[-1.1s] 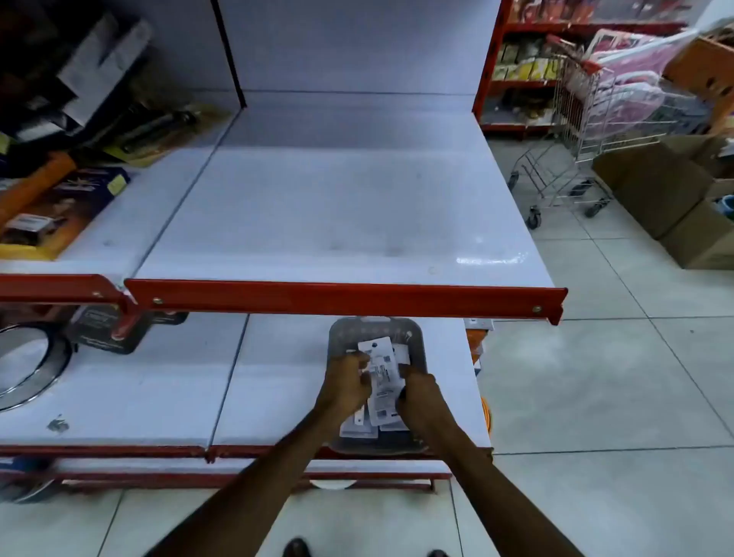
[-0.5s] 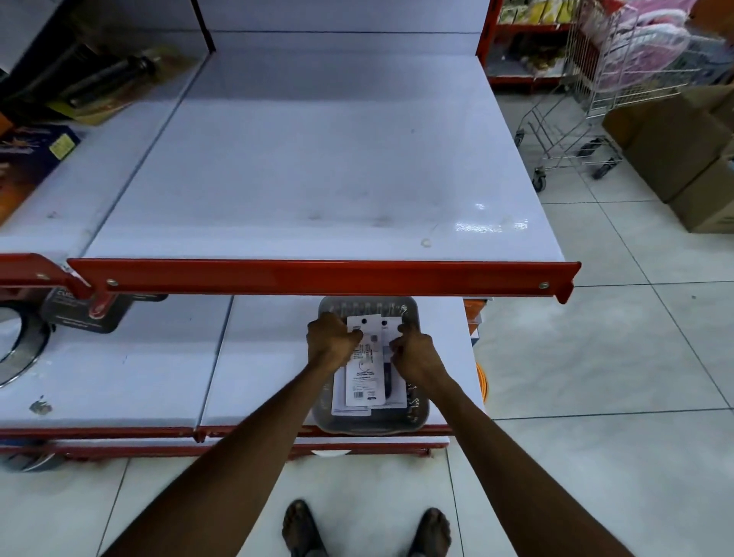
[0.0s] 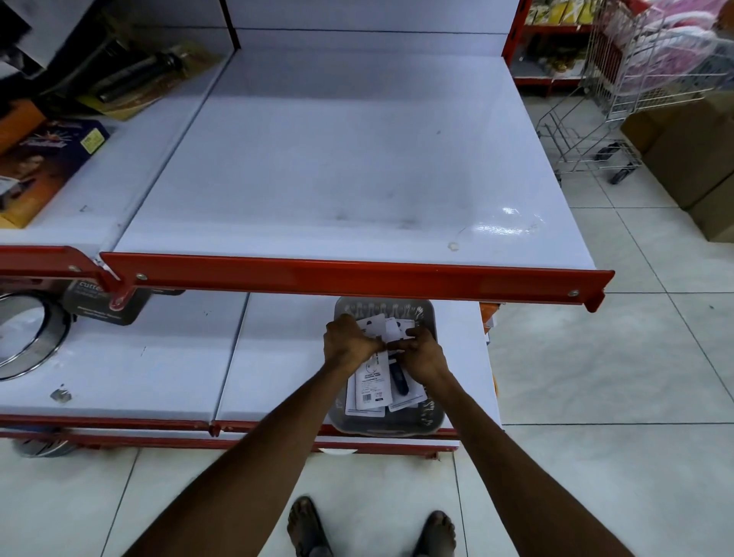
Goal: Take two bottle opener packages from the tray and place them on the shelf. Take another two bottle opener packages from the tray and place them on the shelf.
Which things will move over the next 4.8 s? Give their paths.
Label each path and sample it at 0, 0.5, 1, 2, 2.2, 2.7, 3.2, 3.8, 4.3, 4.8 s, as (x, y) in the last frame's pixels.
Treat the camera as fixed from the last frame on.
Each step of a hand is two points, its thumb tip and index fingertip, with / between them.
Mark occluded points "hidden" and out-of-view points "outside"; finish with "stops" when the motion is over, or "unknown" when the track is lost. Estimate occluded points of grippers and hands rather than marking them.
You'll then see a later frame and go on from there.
dark bottle opener package: (372, 370) (367, 371) (345, 359) (341, 199) (340, 200) (343, 214) stops
dark bottle opener package: (400, 366) (396, 364) (398, 360) (428, 202) (429, 205) (417, 216) (413, 218) stops
white bottle opener package: hidden hidden hidden (400, 380) (400, 380) (400, 380) (400, 380) (400, 380) (400, 380) (400, 362)
left hand: (392, 336)/(363, 325) (390, 354)/(368, 339) (334, 363)/(331, 346) (330, 183)/(321, 165) (352, 179)/(346, 146) (358, 211)/(361, 179) (366, 218)/(362, 185) (368, 219)/(363, 185) (348, 344)/(348, 282) (367, 404)/(377, 327)
right hand: (403, 348)/(395, 335) (403, 352)/(407, 334) (399, 361)/(406, 357) (448, 203)/(471, 209) (435, 172)/(448, 140) (409, 201)/(409, 176) (397, 205)/(404, 189) (398, 208)/(402, 189) (435, 352)/(427, 312) (396, 395)/(392, 318)

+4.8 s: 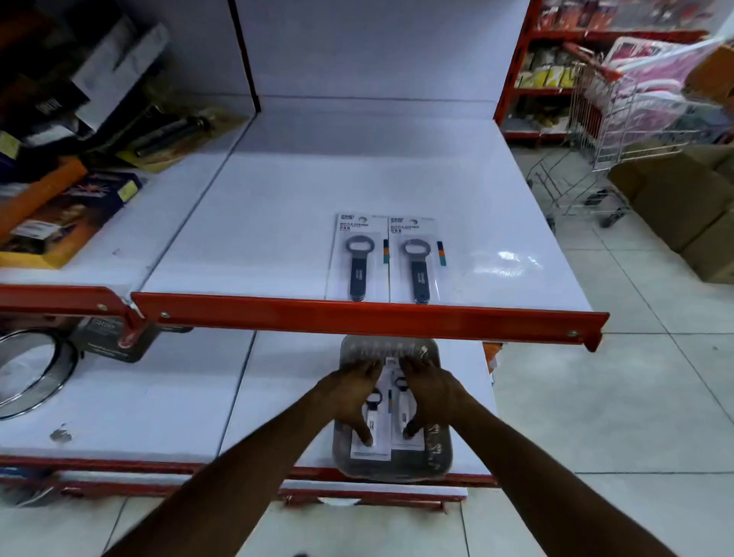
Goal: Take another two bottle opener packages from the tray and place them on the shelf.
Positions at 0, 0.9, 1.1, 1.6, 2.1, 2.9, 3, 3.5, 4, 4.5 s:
white bottle opener package: (372, 415) (367, 412) (365, 410) (368, 383) (438, 228) (457, 247) (458, 247) (471, 259) stops
white bottle opener package: (406, 402) (403, 412) (401, 413) (432, 379) (579, 207) (530, 252) (532, 251) (548, 263) (550, 269) (552, 260)
left hand: (373, 446)/(382, 365) (364, 418)/(365, 353) (366, 415)/(365, 351) (360, 388)/(366, 373) (445, 161)/(439, 123) (469, 258)/(469, 206) (468, 261)/(469, 209) (483, 272)/(482, 222) (483, 283)/(482, 230) (432, 289)/(427, 216)
right hand: (403, 437)/(398, 357) (394, 439)/(396, 379) (396, 432)/(394, 375) (441, 381)/(437, 371) (643, 125)/(592, 114) (502, 242)/(501, 234) (507, 238)/(505, 229) (522, 238)/(507, 226) (520, 245)/(508, 238) (480, 251)/(475, 231)

